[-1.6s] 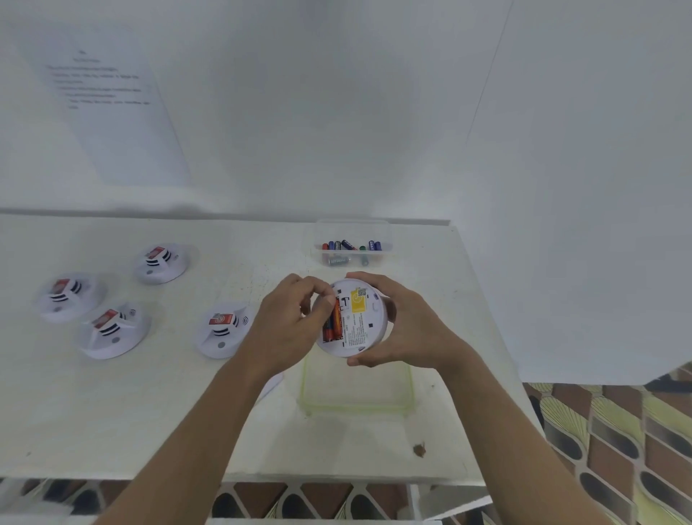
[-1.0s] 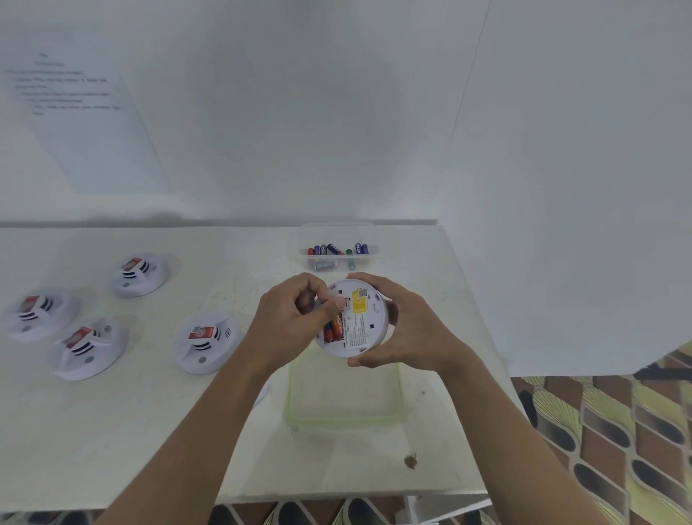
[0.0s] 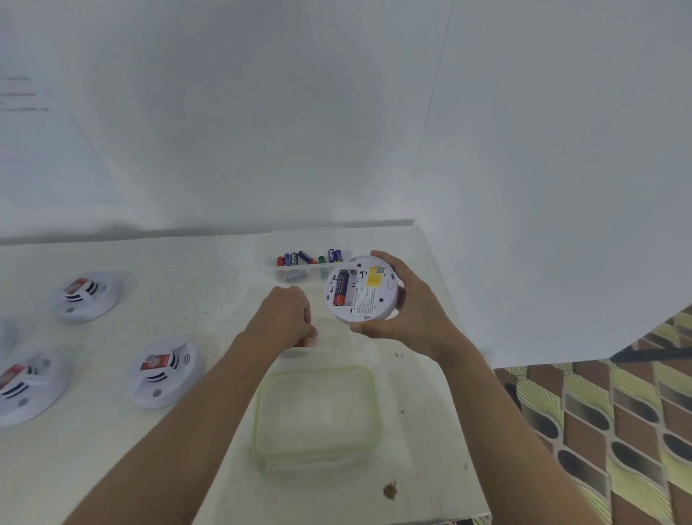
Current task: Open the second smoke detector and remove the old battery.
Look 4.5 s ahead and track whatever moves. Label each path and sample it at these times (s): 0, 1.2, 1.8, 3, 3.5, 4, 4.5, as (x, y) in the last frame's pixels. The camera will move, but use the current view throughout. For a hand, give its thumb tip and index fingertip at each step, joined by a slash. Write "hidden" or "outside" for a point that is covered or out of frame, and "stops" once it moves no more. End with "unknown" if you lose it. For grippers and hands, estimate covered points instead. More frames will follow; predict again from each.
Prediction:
white smoke detector: (362, 289) (361, 320) (372, 319) (390, 292) (361, 256) (361, 226) (376, 227)
dark blue and red battery: (341, 288) (335, 331) (345, 328) (311, 335) stops
left hand: (316, 332)/(305, 326) (332, 345)/(345, 324) (340, 341)/(347, 329) (314, 311)/(298, 333) (315, 305)/(296, 321) (322, 244)/(319, 244) (335, 262)/(320, 256)
right hand: (353, 329)/(370, 257) (364, 369)/(352, 285) (378, 368)/(365, 286) (372, 333)/(404, 272) (342, 291)/(376, 240) (338, 253)/(377, 215) (353, 250)/(391, 216)

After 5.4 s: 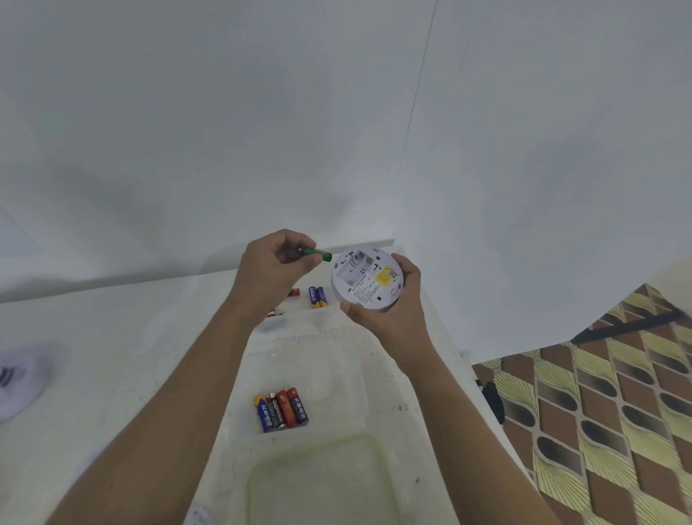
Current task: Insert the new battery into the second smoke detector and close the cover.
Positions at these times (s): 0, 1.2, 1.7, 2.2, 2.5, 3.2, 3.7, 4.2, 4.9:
white smoke detector: (368, 278) (364, 291) (381, 289) (385, 286) (382, 288) (384, 290) (381, 294) (375, 298) (367, 346)
green battery: (316, 253) (352, 288) (373, 282) (375, 280) (374, 282) (375, 284) (371, 287) (364, 293) (356, 339)
blue and yellow battery: (314, 297) (314, 297) (314, 297) (314, 294) (315, 273) (368, 278) (361, 283) (356, 287) (343, 338)
left hand: (317, 256)/(315, 246) (346, 280)/(355, 277) (321, 257)/(324, 261) (321, 305)/(314, 291) (318, 277)/(325, 271) (366, 290)/(365, 280) (360, 292)/(373, 280) (346, 303)/(360, 299) (341, 344)/(361, 322)
right hand: (346, 313)/(381, 263) (358, 334)/(378, 270) (368, 326)/(391, 268) (368, 320)/(396, 262) (365, 323)/(394, 266) (362, 323)/(394, 265) (362, 326)/(391, 266) (355, 335)/(382, 271) (355, 397)/(378, 319)

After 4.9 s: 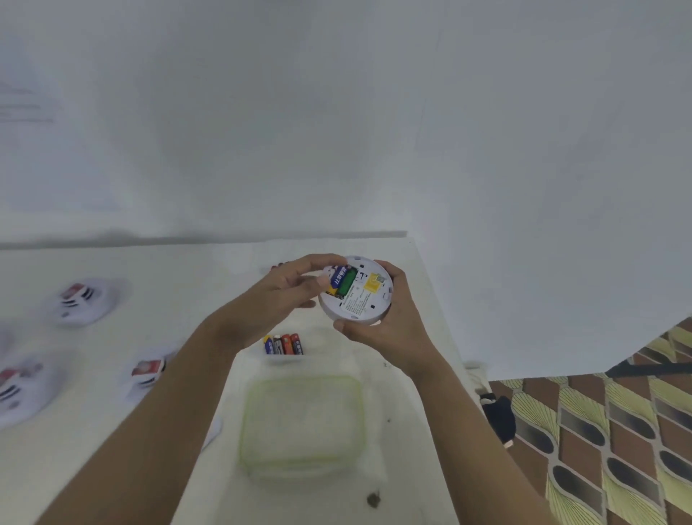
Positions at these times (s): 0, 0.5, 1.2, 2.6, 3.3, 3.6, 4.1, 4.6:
white smoke detector: (356, 290) (298, 351) (246, 365) (199, 363) (200, 360) (199, 370) (180, 369) (158, 355)
green battery: (347, 283) (285, 346) (234, 357) hidden hidden hidden hidden hidden
blue and yellow battery: (336, 279) (274, 345) (218, 357) hidden hidden hidden hidden hidden
white cover plate: (213, 430) (213, 430) (181, 423) (166, 370) (181, 363) (194, 365) (182, 356) hidden
left hand: (329, 273)/(348, 262) (217, 394)/(227, 389) (178, 451)/(174, 391) (165, 398)/(183, 356) (169, 387)/(197, 349) (173, 393)/(206, 360) (143, 386)/(155, 359) (115, 353)/(113, 310)
right hand: (340, 327)/(368, 271) (288, 401)/(308, 325) (229, 421)/(265, 342) (198, 415)/(204, 325) (199, 410)/(203, 321) (200, 415)/(203, 332) (164, 404)/(191, 331) (192, 345)/(191, 321)

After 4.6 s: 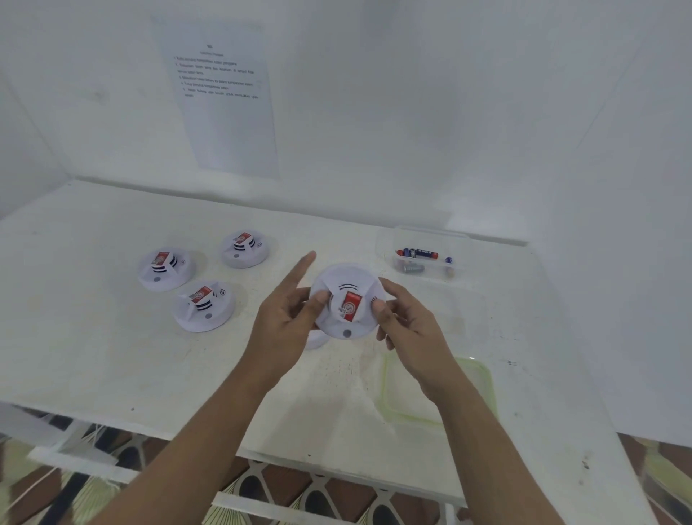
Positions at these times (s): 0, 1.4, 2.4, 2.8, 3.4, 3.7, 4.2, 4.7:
white smoke detector: (347, 301) (348, 292) (338, 294) (312, 289) (282, 292) (275, 283) (286, 270) (313, 249)
left hand: (323, 291)/(319, 257) (349, 317)/(326, 256) (328, 313)/(320, 261) (303, 307)/(294, 257) (271, 309)/(254, 266) (263, 301)/(249, 261) (276, 285)/(262, 247) (303, 263)/(291, 229)
right hand: (375, 299)/(368, 280) (364, 306)/(376, 263) (354, 305)/(367, 262) (329, 298)/(342, 258) (298, 302)/(320, 265) (291, 293)/(313, 258) (300, 275)/(318, 249) (322, 259)/(336, 234)

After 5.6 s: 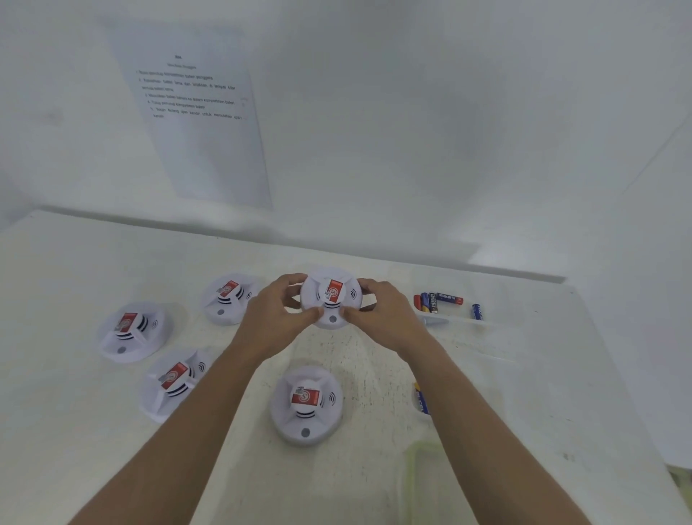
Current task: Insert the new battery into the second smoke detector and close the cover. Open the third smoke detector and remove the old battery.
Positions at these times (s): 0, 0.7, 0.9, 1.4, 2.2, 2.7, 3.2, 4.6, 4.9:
white smoke detector: (331, 297) (336, 310) stops
white smoke detector: (175, 383) (175, 383) (175, 383) (175, 383) (187, 399) (243, 403) (409, 415) (474, 474) (463, 475)
white cover plate: hidden hidden hidden hidden hidden hidden (399, 402) (477, 475) (468, 479)
left hand: (322, 310)/(310, 278) (325, 316)/(311, 293) (308, 312)/(300, 289) (121, 402)/(110, 375) (110, 444)/(104, 409) (158, 439)/(165, 408) (366, 405)/(382, 412) outside/(466, 449) outside/(457, 455)
right hand: (343, 310)/(346, 283) (339, 322)/(357, 298) (328, 308)/(339, 278) (184, 388)/(182, 343) (170, 437)/(172, 356) (195, 456)/(249, 361) (393, 491)/(426, 373) outside/(461, 427) outside/(449, 429)

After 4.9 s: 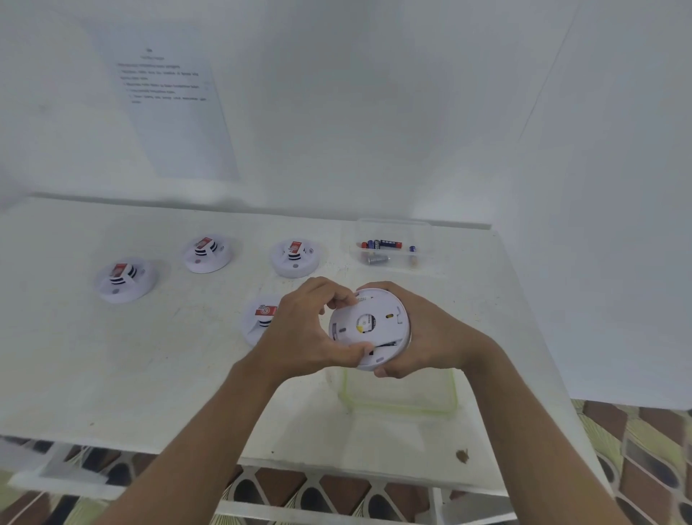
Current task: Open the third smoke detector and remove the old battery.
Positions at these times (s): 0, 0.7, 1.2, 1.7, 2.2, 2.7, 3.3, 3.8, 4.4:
white smoke detector: (370, 328) (337, 345) (340, 343) (358, 329) (368, 304) (329, 323) (281, 281) (279, 307) (314, 296)
white cover plate: (368, 323) (337, 339) (340, 338) (326, 328) (288, 373) (296, 377) stops
black battery: hidden hidden hidden (361, 329) (375, 306) (337, 322) (287, 270) (271, 299) (301, 294)
left hand: (371, 347)/(357, 304) (334, 366)/(323, 322) (333, 369)/(329, 320) (319, 356)/(314, 317) (286, 398)/(277, 360) (273, 317)/(281, 321) (266, 295)/(255, 280) (252, 286)/(255, 282) (283, 287)/(302, 275)
right hand: (377, 371)/(358, 297) (345, 387)/(325, 316) (350, 385)/(331, 315) (358, 374)/(350, 303) (355, 345)/(371, 280) (327, 365)/(327, 294) (310, 286)/(312, 277) (287, 270)/(295, 273) (301, 337)/(316, 260)

